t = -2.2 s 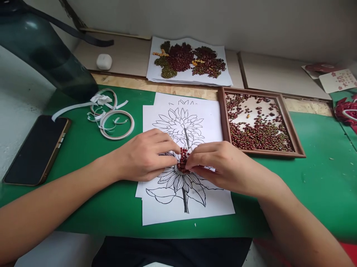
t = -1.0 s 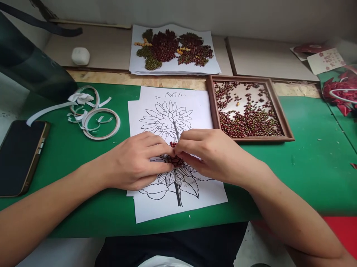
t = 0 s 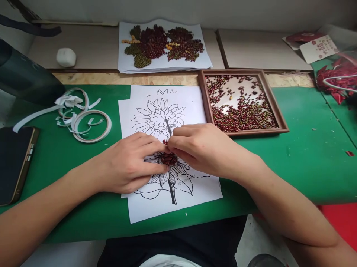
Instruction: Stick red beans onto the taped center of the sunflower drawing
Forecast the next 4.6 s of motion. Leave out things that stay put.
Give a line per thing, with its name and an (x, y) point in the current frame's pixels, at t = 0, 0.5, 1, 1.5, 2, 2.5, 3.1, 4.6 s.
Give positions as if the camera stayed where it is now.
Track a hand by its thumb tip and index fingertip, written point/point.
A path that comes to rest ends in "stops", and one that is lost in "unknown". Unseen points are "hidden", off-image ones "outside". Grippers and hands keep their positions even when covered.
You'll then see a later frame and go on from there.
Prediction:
small red bean: hidden hidden hidden hidden (236, 114) (224, 100) (167, 154) hidden
left hand: (152, 167)/(168, 170) (165, 165)/(168, 157) (166, 163)/(169, 158) (170, 204)/(189, 168) (169, 206)/(187, 158) (167, 195)/(181, 152) (156, 155)/(164, 148) (156, 154)/(162, 151)
right hand: (175, 148)/(177, 152) (173, 148)/(174, 152) (182, 135)/(179, 140) (241, 101)/(240, 100) (239, 116)/(237, 117) (230, 101)/(225, 104) (178, 149)/(170, 157) (170, 155)/(165, 161)

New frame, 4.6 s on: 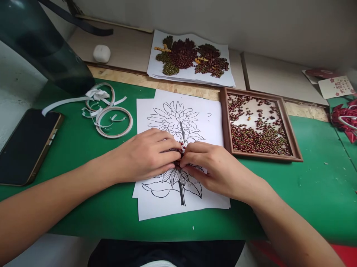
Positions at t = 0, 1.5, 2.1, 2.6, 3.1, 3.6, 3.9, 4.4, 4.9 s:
left hand: (174, 162)/(179, 159) (177, 165)/(179, 159) (177, 164)/(178, 160) (174, 163)/(181, 159) (171, 165)/(182, 167) (172, 166)/(182, 168) (174, 164)/(182, 166) (175, 164)/(179, 166) (173, 163)/(176, 165)
right hand: (187, 165)/(181, 170) (188, 163)/(187, 168) (188, 164)/(185, 168) (193, 157)/(185, 162) (190, 155)/(185, 159) (188, 161)/(183, 160) stops

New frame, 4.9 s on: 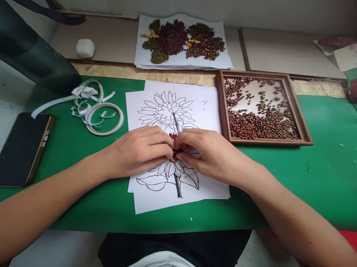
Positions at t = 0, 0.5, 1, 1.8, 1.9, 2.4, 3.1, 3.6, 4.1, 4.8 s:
left hand: (166, 155)/(170, 157) (165, 155)/(173, 156) (170, 157)/(170, 157) (168, 156)/(173, 157) (168, 157)/(173, 157) (169, 155)/(172, 157) (166, 157)/(170, 156) (173, 158)/(174, 151) (172, 158)/(173, 152) (176, 185)/(188, 141)
right hand: (181, 152)/(177, 153) (181, 152)/(176, 152) (181, 152)/(177, 152) (181, 152)/(176, 152) (181, 153)/(177, 152) (182, 152)/(176, 153) (181, 151)/(176, 152) (181, 155)/(180, 154) (183, 149)/(178, 153) (194, 122)/(193, 126)

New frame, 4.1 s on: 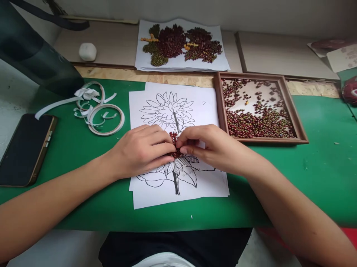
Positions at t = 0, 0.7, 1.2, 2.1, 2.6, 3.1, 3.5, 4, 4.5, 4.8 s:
small red bean: hidden hidden hidden hidden hidden (239, 104) (234, 92) (168, 142) stops
left hand: (172, 157)/(173, 151) (176, 183)/(188, 141) (175, 192)/(190, 143) (173, 164)/(182, 115) (164, 148)/(168, 146) (165, 148)/(169, 147) (158, 141)/(168, 139) (164, 142)/(167, 138) (165, 145)/(168, 143) (166, 146)/(168, 143)
right hand: (182, 148)/(178, 152) (193, 121)/(192, 125) (240, 89)/(237, 86) (244, 104)/(236, 103) (258, 95)/(246, 92) (244, 102)/(243, 103) (239, 94)/(231, 96) (178, 139)/(170, 143) (169, 143)/(178, 135) (168, 145)/(176, 134)

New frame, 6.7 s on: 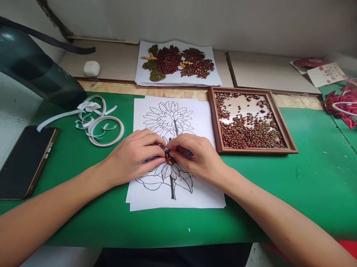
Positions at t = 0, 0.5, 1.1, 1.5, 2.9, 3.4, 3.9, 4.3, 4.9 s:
small red bean: hidden hidden hidden hidden hidden hidden hidden (252, 107) (264, 99)
left hand: (163, 157)/(163, 158) (163, 156)/(163, 158) (163, 156)/(162, 158) (163, 156)/(164, 158) (165, 171)/(173, 163) (165, 167)/(174, 162) (164, 168)/(178, 160) (163, 168)/(177, 162) (166, 169)/(178, 170)
right hand: (174, 151)/(168, 151) (171, 156)/(167, 155) (171, 161)/(167, 155) (170, 162)/(167, 155) (245, 110)/(245, 101) (269, 108)/(261, 94) (251, 106)/(249, 94) (254, 108)/(248, 104) (263, 101)/(260, 95)

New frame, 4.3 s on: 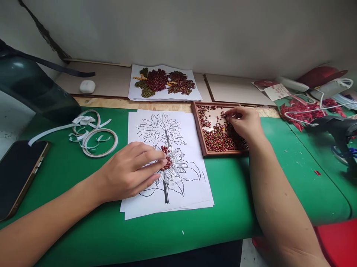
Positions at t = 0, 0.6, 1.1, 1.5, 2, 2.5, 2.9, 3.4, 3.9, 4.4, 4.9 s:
small red bean: (227, 117) (234, 111) (206, 113) (158, 157) (160, 159) hidden hidden hidden hidden hidden hidden
left hand: (156, 172)/(168, 166) (158, 172)/(169, 172) (152, 164)/(164, 158) (147, 156)/(157, 151) (150, 158)/(157, 149) (152, 162)/(156, 153) (153, 163)/(158, 153) (155, 165)/(160, 154) (157, 166)/(161, 158) stops
right hand: (228, 118)/(224, 115) (233, 112)/(231, 108) (210, 115)/(206, 112) (169, 158)/(156, 157) (167, 157)/(157, 146) (166, 163)/(150, 153) (166, 163)/(155, 159) (165, 166)/(161, 169) (164, 164)/(161, 169) (163, 164)/(162, 170) (162, 163)/(164, 170)

